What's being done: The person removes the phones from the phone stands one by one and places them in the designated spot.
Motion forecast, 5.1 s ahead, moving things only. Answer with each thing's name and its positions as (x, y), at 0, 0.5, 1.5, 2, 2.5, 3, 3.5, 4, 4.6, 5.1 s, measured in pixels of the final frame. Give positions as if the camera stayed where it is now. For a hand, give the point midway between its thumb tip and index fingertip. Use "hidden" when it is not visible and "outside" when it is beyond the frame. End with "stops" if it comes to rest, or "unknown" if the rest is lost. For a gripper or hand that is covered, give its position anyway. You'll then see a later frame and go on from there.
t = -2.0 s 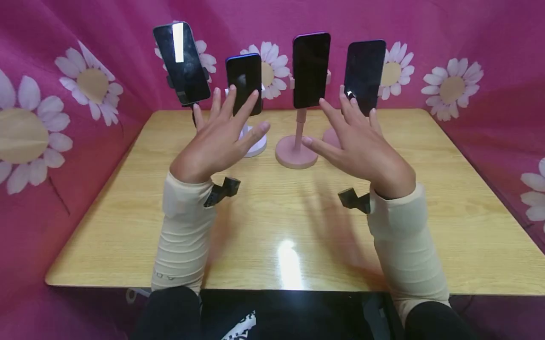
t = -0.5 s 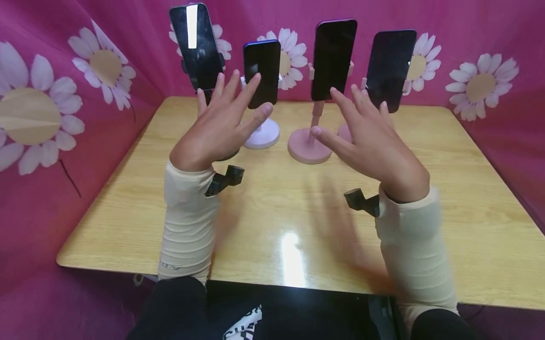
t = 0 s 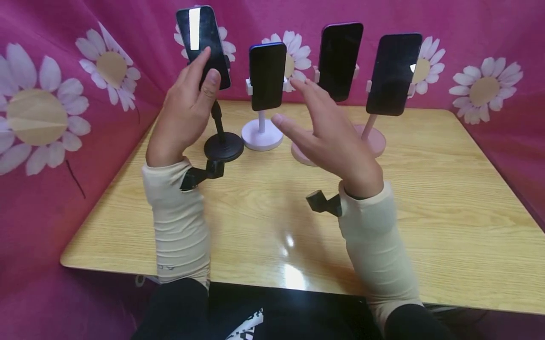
black phone with pale teal edges: (204, 45) (204, 45) (204, 49) (205, 51) (205, 54) (210, 64) (233, 80) (270, 92) (316, 96) (328, 97)
black phone stand: (218, 121) (218, 121) (218, 121) (224, 117) (225, 121) (231, 131) (246, 149) (271, 161) (306, 166) (315, 167)
left hand: (220, 65) (185, 54) (195, 65) (201, 65) (199, 65) (203, 68) (223, 90) (260, 115) (296, 121) (305, 119)
right hand: (284, 104) (243, 93) (222, 80) (219, 75) (230, 78) (242, 86) (264, 92) (290, 114) (332, 126) (343, 126)

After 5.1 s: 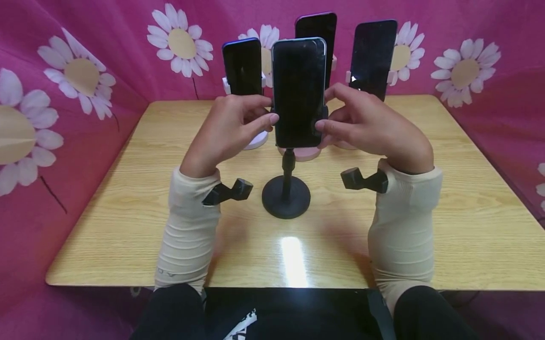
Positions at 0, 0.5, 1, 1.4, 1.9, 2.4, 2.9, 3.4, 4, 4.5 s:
left hand: (280, 116) (281, 117) (278, 122) (278, 122) (280, 123) (283, 120) (282, 121) (279, 125) (271, 127) (272, 128)
right hand: (318, 121) (319, 122) (318, 119) (317, 76) (290, 71) (296, 64) (295, 67) (289, 69) (287, 72) (290, 76)

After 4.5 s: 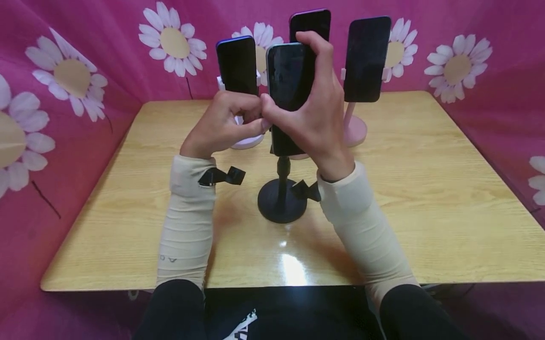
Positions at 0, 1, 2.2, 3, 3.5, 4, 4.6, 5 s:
black phone with pale teal edges: (290, 98) (303, 101) (300, 108) (350, 103) (377, 138) (384, 159) (387, 167) (387, 171)
right hand: (285, 75) (299, 78) (299, 79) (348, 74) (368, 112) (376, 135) (379, 144) (382, 151)

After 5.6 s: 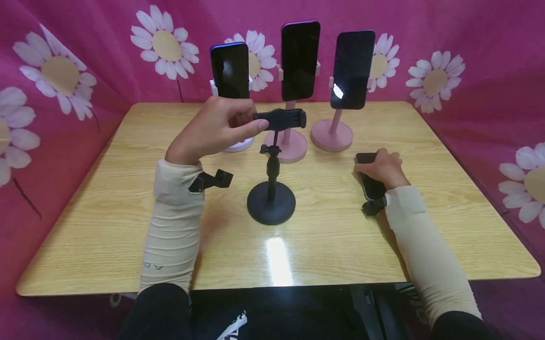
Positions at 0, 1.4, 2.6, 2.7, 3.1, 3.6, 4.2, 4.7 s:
black phone stand: (273, 169) (263, 167) (188, 121) (189, 117) (191, 109) (190, 108) (191, 93) (191, 93)
left hand: (261, 131) (248, 130) (164, 83) (162, 80) (159, 71) (158, 71) (158, 78) (206, 73)
right hand: (367, 163) (367, 160) (368, 160) (366, 160) (367, 160) (368, 160) (356, 144) (280, 123)

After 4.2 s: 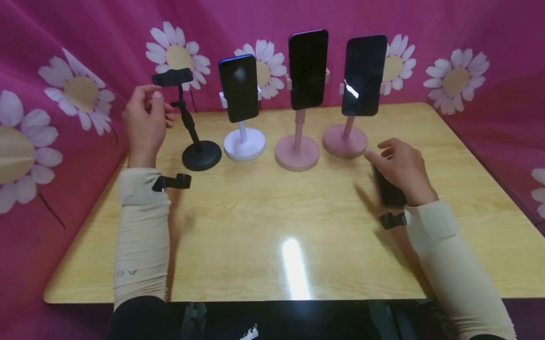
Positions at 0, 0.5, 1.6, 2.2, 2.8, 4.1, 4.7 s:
black phone with bright blue edges: (239, 88) (239, 88) (239, 88) (239, 88) (239, 89) (248, 112) (255, 122)
white phone stand: (243, 133) (243, 133) (246, 137) (245, 135) (246, 135) (253, 158) (260, 168)
left hand: (170, 92) (215, 85) (227, 85) (228, 87) (230, 86) (246, 110) (254, 123)
right hand: (370, 150) (288, 132) (254, 106) (257, 106) (259, 106) (268, 120) (276, 134)

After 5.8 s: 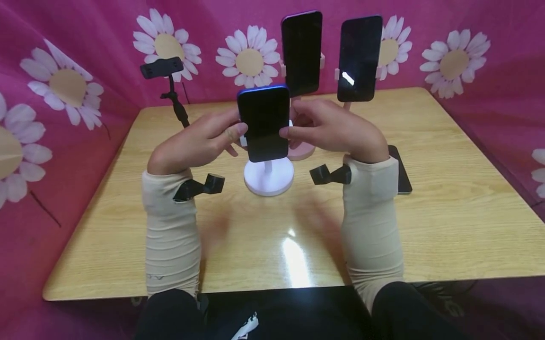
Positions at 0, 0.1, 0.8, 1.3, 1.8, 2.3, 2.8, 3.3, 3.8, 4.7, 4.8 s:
black phone with bright blue edges: (265, 123) (265, 122) (266, 123) (262, 122) (263, 122) (264, 122) (268, 120) (272, 121) (272, 128) stops
left hand: (260, 123) (260, 125) (253, 141) (254, 143) (253, 142) (253, 137) (255, 138) (243, 141) (246, 141) (251, 142) (251, 141)
right hand: (283, 132) (283, 132) (269, 84) (250, 89) (254, 94) (250, 97) (254, 96) (259, 97) (260, 104) (263, 111) (262, 111)

